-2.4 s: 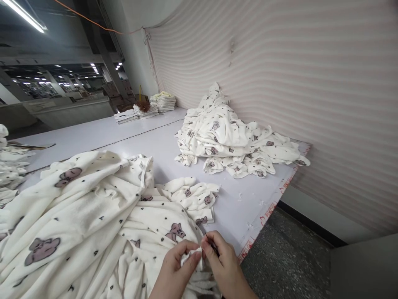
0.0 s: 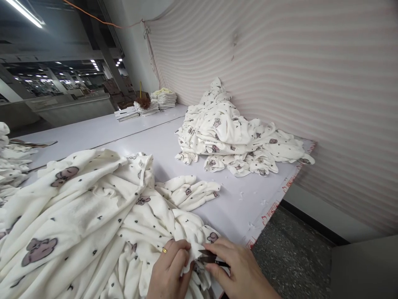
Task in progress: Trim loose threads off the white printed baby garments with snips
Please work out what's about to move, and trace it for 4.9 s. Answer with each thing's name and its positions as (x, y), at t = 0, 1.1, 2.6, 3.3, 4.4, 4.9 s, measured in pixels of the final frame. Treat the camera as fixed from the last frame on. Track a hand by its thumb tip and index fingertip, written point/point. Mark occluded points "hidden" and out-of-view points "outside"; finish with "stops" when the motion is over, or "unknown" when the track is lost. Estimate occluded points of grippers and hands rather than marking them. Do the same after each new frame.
black thread snips: (213, 258) (222, 252) (216, 263) (218, 233) (207, 242) (203, 247)
left hand: (185, 256)/(189, 269) (190, 260)/(197, 263) (188, 261)/(197, 262) (193, 241)/(196, 240) (192, 240)/(192, 243) (195, 244)/(193, 249)
right hand: (209, 262)/(200, 249) (214, 259)/(206, 243) (214, 262)/(207, 255) (207, 232)/(205, 232) (206, 239)/(198, 237) (203, 244)/(198, 238)

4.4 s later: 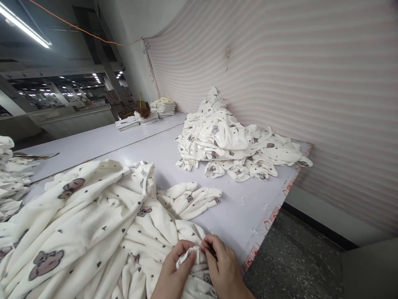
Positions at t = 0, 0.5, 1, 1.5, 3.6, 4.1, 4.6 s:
black thread snips: (210, 248) (206, 254) (215, 255) (209, 254) (213, 247) (230, 240) (224, 237)
white printed baby garment: (188, 248) (187, 247) (193, 251) (188, 241) hidden (201, 226) (201, 226)
left hand: (196, 247)/(195, 250) (198, 250)/(197, 256) (192, 244)/(194, 244) (195, 247)/(196, 241) unknown
right hand: (209, 246)/(201, 244) (207, 251)/(201, 245) (208, 255)/(204, 249) (201, 252)/(197, 253) (212, 247)/(201, 246) (223, 244)/(218, 238) (222, 239)/(217, 240)

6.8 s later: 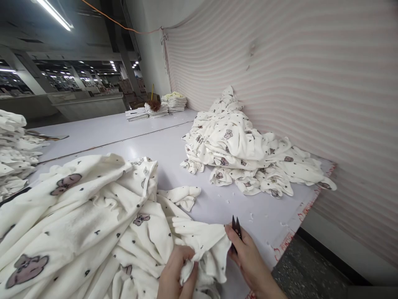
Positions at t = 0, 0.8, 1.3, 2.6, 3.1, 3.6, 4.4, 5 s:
black thread snips: (236, 230) (229, 264) (222, 263) (207, 260) (189, 204) (198, 220) (194, 212) (187, 223)
white printed baby garment: (200, 245) (197, 250) (195, 255) (192, 246) (184, 227) (181, 230) (174, 223) (170, 225)
left hand: (195, 261)/(198, 261) (194, 266)/(194, 271) (197, 253)/(201, 254) (197, 258)/(201, 248) unknown
right hand: (223, 228)/(224, 242) (221, 264)/(214, 254) (210, 263)/(208, 250) (206, 263)/(200, 249) (195, 207)/(188, 200) (189, 218)/(191, 235) (184, 212)/(189, 219) (180, 223)/(177, 229)

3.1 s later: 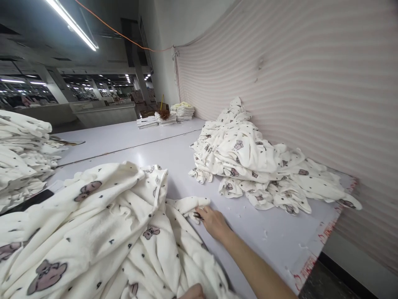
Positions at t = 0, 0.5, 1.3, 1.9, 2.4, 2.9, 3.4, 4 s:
black thread snips: (198, 216) (210, 235) (206, 226) (199, 238) (197, 248) (202, 251) (203, 250) (203, 254)
white printed baby garment: (194, 241) (191, 245) (185, 237) (181, 238) (182, 235) (184, 238) stops
right hand: (205, 219)/(197, 211) (201, 233)/(202, 251) (196, 225)/(201, 233) (191, 237)/(189, 244) (192, 251)/(188, 246) (193, 253)/(191, 254) (194, 248)/(193, 257) (202, 258)/(197, 254)

